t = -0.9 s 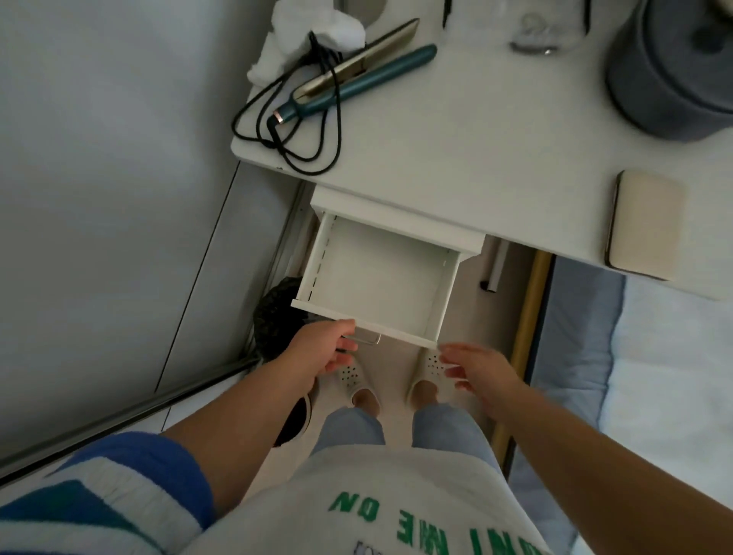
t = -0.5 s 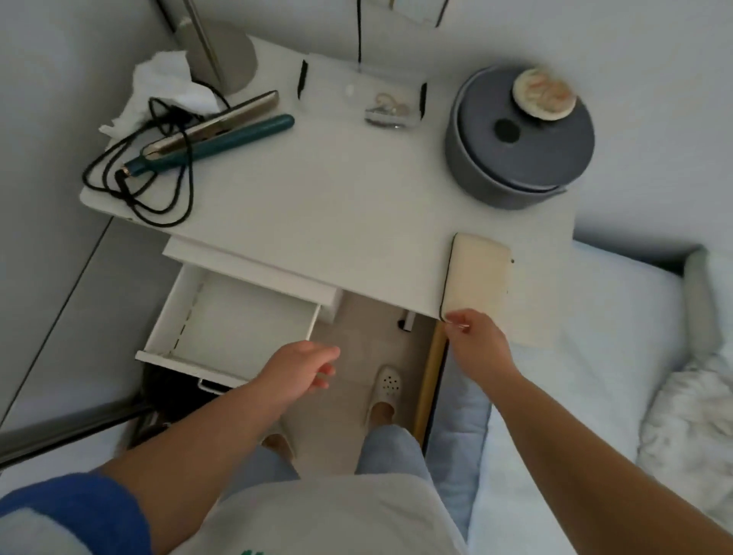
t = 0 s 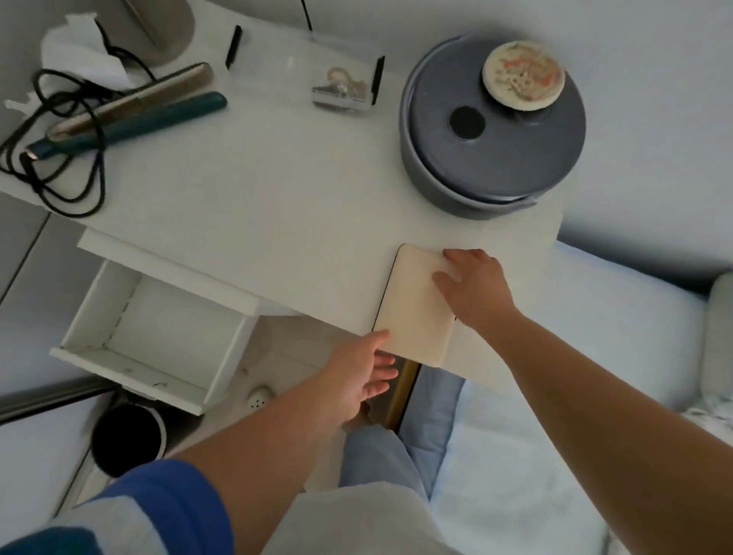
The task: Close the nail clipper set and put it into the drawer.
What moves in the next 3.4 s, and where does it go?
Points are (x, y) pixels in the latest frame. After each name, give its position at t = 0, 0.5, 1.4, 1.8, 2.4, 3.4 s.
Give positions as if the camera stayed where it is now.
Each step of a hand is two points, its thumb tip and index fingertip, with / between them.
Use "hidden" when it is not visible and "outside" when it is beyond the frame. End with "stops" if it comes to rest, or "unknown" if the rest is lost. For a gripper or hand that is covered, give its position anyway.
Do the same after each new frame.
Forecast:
beige nail clipper case: (417, 303) (354, 337) (116, 342) (158, 333) (150, 338) (150, 338)
white drawer with metal handle: (157, 335) (157, 335) (157, 335) (157, 335) (157, 335) (150, 297)
left hand: (388, 334)/(392, 348) (310, 349)/(307, 333) (61, 339)/(91, 318) (115, 332)/(132, 316) (124, 325)/(136, 325) (71, 263)/(97, 270)
right hand: (439, 268)/(445, 248) (385, 324)/(401, 310) (137, 374)/(145, 378) (172, 363)/(190, 361) (166, 362)/(170, 360) (208, 319)/(198, 333)

